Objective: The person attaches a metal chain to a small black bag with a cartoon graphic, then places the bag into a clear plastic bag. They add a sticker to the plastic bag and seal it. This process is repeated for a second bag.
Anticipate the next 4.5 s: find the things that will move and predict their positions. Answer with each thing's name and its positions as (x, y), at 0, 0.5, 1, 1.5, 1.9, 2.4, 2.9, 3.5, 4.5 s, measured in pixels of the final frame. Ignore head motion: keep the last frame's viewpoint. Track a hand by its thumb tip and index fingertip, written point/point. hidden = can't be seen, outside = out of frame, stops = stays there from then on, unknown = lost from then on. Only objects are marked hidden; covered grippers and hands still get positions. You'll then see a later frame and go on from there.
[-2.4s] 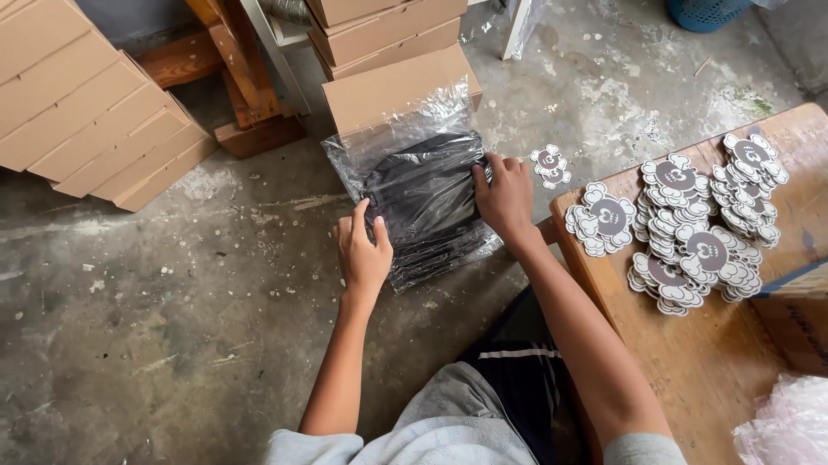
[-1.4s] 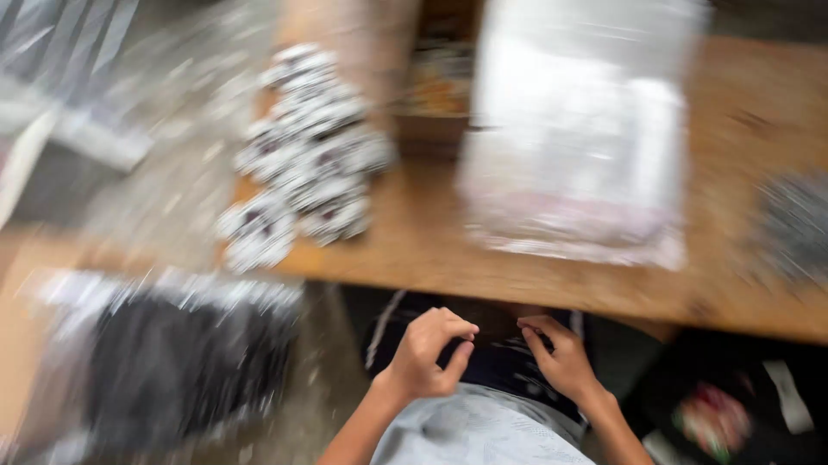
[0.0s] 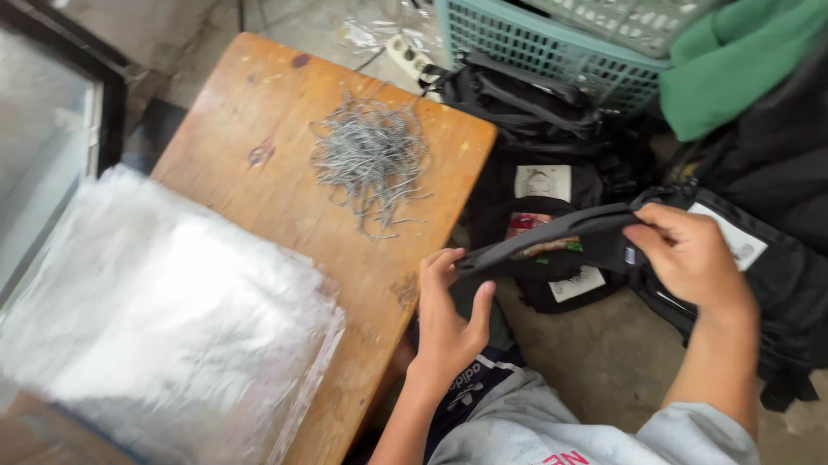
black pouch with cartoon graphic: (550, 240) (230, 386) (133, 357) (190, 374) (170, 381) (178, 375) (182, 375) (192, 363) (192, 363)
metal chain: hidden hidden hidden hidden hidden (322, 170) (266, 121) hidden hidden
left hand: (486, 285)/(461, 252) (119, 433)/(100, 397) (34, 454)/(40, 434) (95, 402)/(8, 412) (220, 409)/(214, 376) (226, 412)/(227, 382) outside/(203, 462) outside outside
right hand: (630, 227)/(641, 240) (290, 302)/(276, 255) (122, 288)/(161, 316) (208, 335)/(267, 331) (299, 189)/(303, 184) (314, 180)/(322, 177) (225, 12)/(251, 14) outside outside

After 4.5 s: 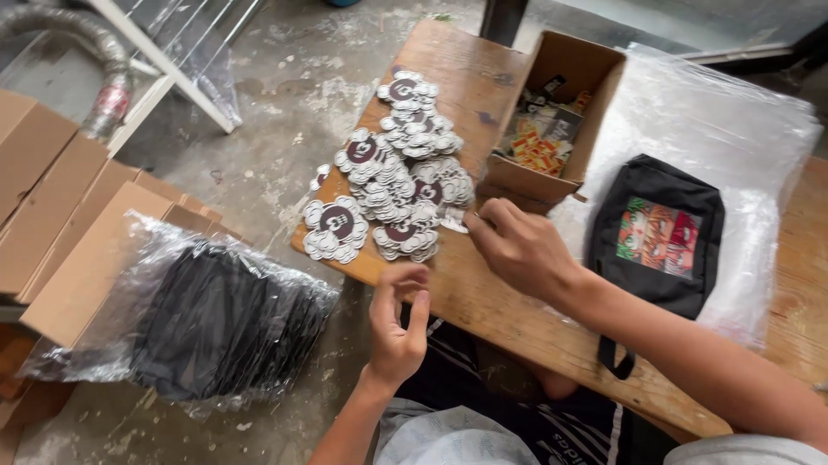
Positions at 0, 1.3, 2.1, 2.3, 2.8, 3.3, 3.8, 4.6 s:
metal chain: hidden (722, 229) (714, 238) (712, 238) (709, 240) (704, 241) (722, 237) (731, 242)
cartoon crossbones hang tag: (454, 221) (697, 229) (705, 240) (703, 240) (699, 241) (697, 244) (706, 242) (715, 251)
left hand: (424, 291)/(424, 271) (696, 235)/(702, 233) (702, 248)/(708, 241) (701, 248)/(707, 241) (695, 251)/(701, 244) (692, 255)/(699, 248) (693, 238)/(705, 237) (691, 244)/(710, 246)
right hand: (481, 223)/(472, 217) (729, 236)/(731, 233) (713, 247)/(713, 247) (713, 245)/(713, 245) (708, 247)/(707, 246) (701, 247)/(701, 251) (713, 246)/(718, 224) (745, 238)/(733, 237)

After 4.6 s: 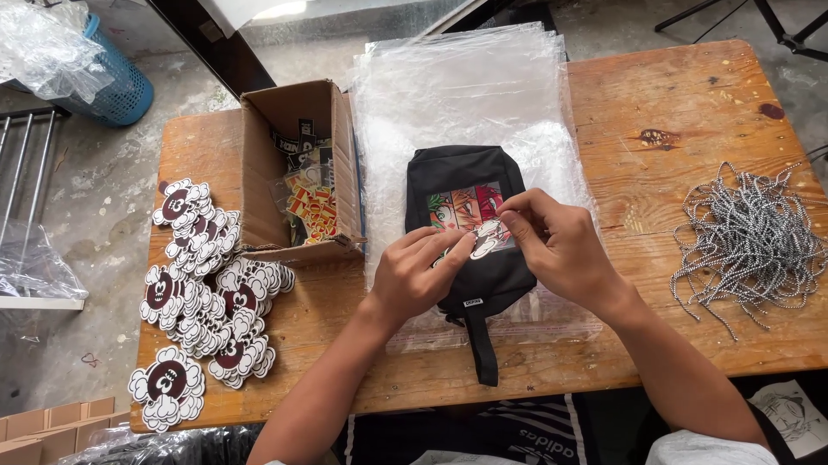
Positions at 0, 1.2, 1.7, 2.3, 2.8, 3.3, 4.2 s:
metal chain: (499, 221) hidden (504, 307) (499, 314) (486, 313) (465, 297) (486, 263)
cartoon crossbones hang tag: (488, 239) (577, 315) (536, 332) (531, 332) (512, 334) (513, 329) (513, 325)
left hand: (459, 248)/(478, 239) (467, 309)/(482, 298) (473, 292)/(457, 314) (479, 300)/(480, 313) (472, 300)/(469, 313) (446, 289)/(441, 304) (474, 267)/(472, 250)
right hand: (506, 212)/(499, 215) (534, 291)/(520, 278) (495, 302)/(492, 276) (482, 308)/(498, 288) (478, 302)/(500, 286) (500, 276)/(501, 266) (493, 252)/(495, 231)

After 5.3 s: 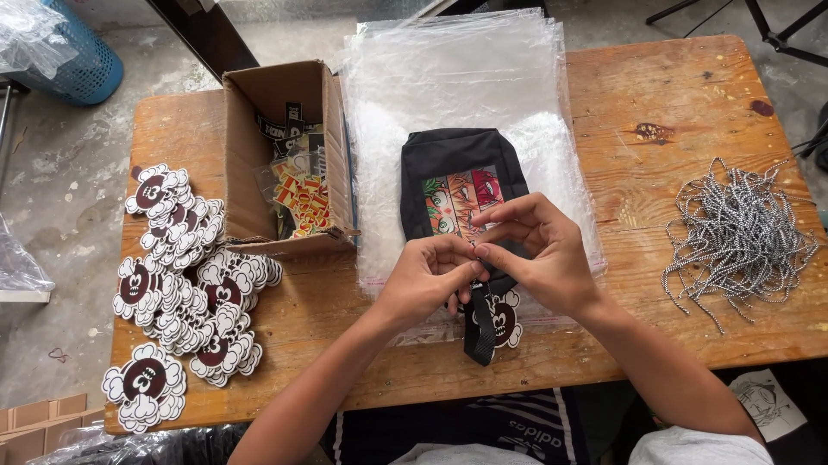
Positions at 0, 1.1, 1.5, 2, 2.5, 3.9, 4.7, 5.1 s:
left hand: (482, 267)/(482, 260) (467, 255)/(456, 242) (466, 254)/(452, 241) (468, 265)/(461, 250) (471, 261)/(476, 260) (471, 257)/(475, 254) stops
right hand: (480, 252)/(495, 219) (476, 246)/(471, 238) (473, 252)/(462, 248) (481, 269)/(477, 269) (479, 257)/(477, 262) (480, 262)/(476, 254) stops

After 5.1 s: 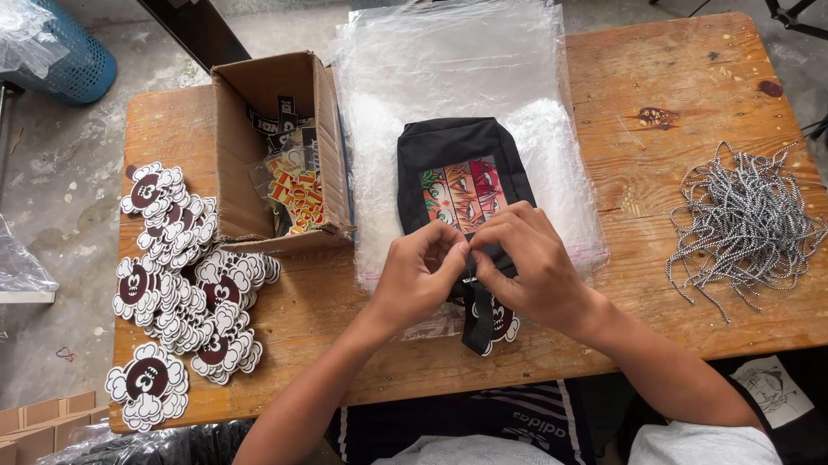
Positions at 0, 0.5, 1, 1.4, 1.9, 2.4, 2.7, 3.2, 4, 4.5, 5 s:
black pouch with cartoon graphic: (463, 196) (463, 196) (463, 196) (463, 196) (462, 204) (458, 214) (457, 214) (464, 212) (567, 266) (598, 320) (616, 326)
metal chain: (470, 257) (471, 259) (472, 255) (471, 259) (476, 276) (475, 292) (466, 283) (474, 265) (596, 335) (632, 370) (650, 378)
cartoon crossbones hang tag: (497, 318) (496, 315) (491, 315) (496, 314) (498, 321) (515, 320) (520, 252) (468, 221) (565, 272) (605, 314) (620, 323)
left hand: (464, 247)/(467, 251) (469, 246)/(473, 249) (467, 246)/(471, 251) (467, 263)/(464, 261) (464, 267)/(461, 263) (458, 276)/(452, 273) (438, 249)/(426, 247) (430, 225)/(391, 193) (543, 273)/(519, 250) (508, 286)/(472, 311) (452, 298)/(451, 285)
right hand: (476, 247)/(475, 248) (478, 249)/(479, 250) (483, 238)/(480, 238) (497, 249)/(483, 259) (510, 324)/(525, 316) (536, 305)/(534, 291) (518, 219)/(521, 210) (486, 230)/(536, 205) (647, 374)/(648, 282) (689, 372)/(628, 317) (667, 379)/(663, 340)

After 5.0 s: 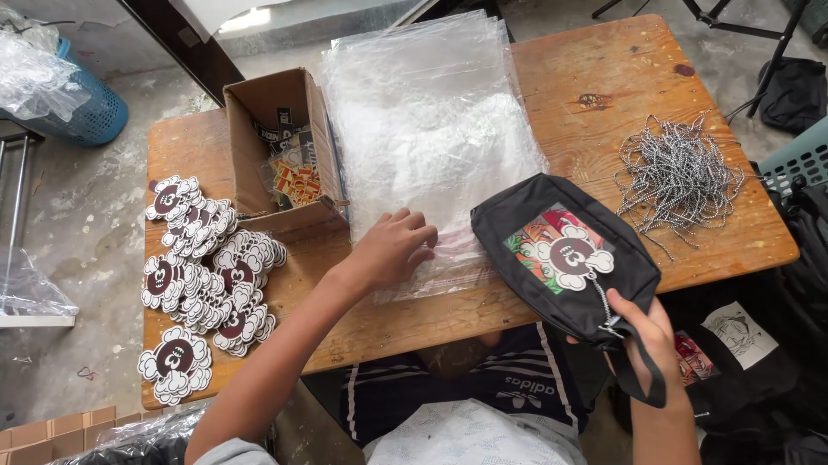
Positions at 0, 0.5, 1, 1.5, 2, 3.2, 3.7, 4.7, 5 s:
black pouch with cartoon graphic: (565, 256) (542, 295) (506, 221) (481, 147) (477, 149) (468, 157) (434, 148) stops
metal chain: (604, 304) (605, 342) (521, 259) (504, 216) (488, 176) hidden hidden hidden hidden
cartoon crossbones hang tag: (571, 256) (556, 294) (514, 212) (480, 135) (478, 142) (467, 158) (454, 156) (422, 151) hidden
clear plastic bag: (433, 155) (443, 158) (451, 162) (456, 164) (459, 162) (454, 167) (428, 167) stops
left hand: (433, 257)/(431, 247) (445, 211)/(441, 215) (465, 223)/(461, 221) (446, 224)/(450, 226) (416, 272)/(426, 243) (459, 232)/(447, 182) (314, 214)/(298, 191) (316, 222)/(299, 192) (319, 223)/(301, 193)
right hand: (610, 292)/(608, 266) (610, 324)/(599, 300) (542, 253)/(532, 250) (499, 165)/(494, 175) (516, 200)/(503, 204) (478, 220)/(485, 159) (286, 156)/(284, 147) (281, 139)/(278, 140) (261, 116)/(268, 115)

